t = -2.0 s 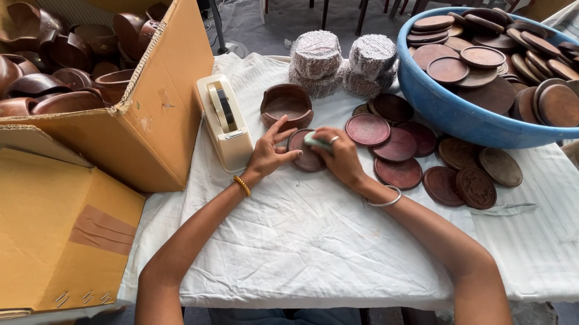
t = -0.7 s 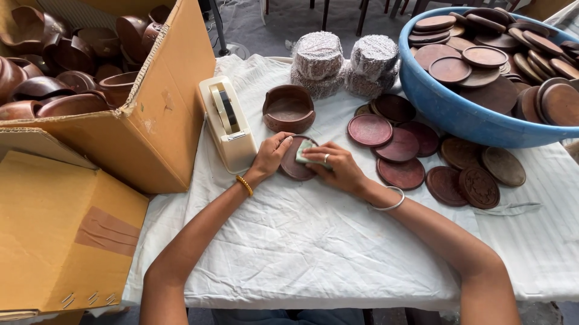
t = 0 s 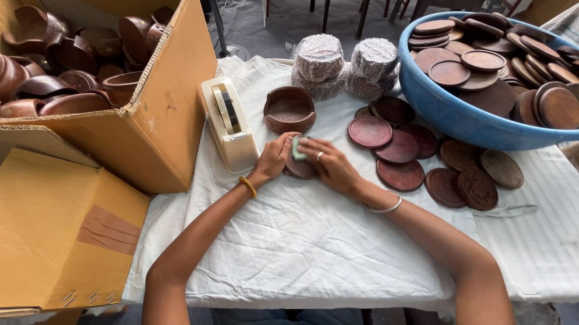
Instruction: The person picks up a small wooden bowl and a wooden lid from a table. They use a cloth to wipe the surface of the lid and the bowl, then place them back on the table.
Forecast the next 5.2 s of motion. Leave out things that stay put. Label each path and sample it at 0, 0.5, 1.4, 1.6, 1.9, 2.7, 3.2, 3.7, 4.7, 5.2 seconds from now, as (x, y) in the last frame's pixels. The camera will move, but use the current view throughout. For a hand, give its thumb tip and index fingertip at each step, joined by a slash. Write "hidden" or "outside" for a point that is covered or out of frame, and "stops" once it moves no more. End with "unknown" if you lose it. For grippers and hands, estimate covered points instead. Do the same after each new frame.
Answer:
small pale green cloth: (299, 149) (299, 145) (301, 141) (304, 148) (300, 167) (306, 166) (314, 150) (307, 161) (312, 173) (321, 159)
right hand: (308, 160)/(296, 150) (313, 158)/(294, 144) (311, 156)/(295, 138) (308, 165)/(291, 147) (319, 174)/(296, 167) (310, 175)/(290, 161) (326, 165)/(309, 157) (313, 173)/(299, 166) (307, 177)/(301, 172) (320, 169)/(313, 163)

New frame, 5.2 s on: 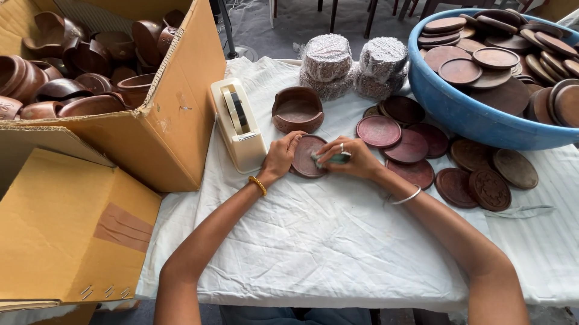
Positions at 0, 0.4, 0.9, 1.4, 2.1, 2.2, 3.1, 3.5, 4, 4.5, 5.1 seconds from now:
round reddish-brown wooden lid: (310, 156) (311, 157) (313, 155) (307, 154) (322, 157) (322, 157) (317, 162) (322, 149) (303, 118) (296, 103) (317, 109)
small pale green cloth: (327, 158) (321, 146) (309, 178) (311, 148) (336, 143) (339, 142) (328, 164) (335, 161) (329, 165) (329, 164) (348, 142)
left hand: (300, 135)/(304, 132) (301, 135)/(306, 134) (300, 134)/(308, 131) (300, 136)/(299, 137) (320, 164)/(314, 151) (319, 164)/(313, 151) (321, 168)/(312, 162) (316, 158)/(312, 147) (298, 118)/(294, 121) (295, 104)/(272, 92) (308, 93)/(311, 82)
right hand: (327, 168)/(320, 162) (322, 152)/(317, 144) (305, 187)/(296, 183) (314, 162)/(308, 150) (333, 146)/(328, 127) (333, 146)/(327, 129) (317, 163)/(313, 146) (336, 137)/(327, 136) (323, 151)/(327, 149) (324, 153)/(326, 149) (345, 132)/(353, 120)

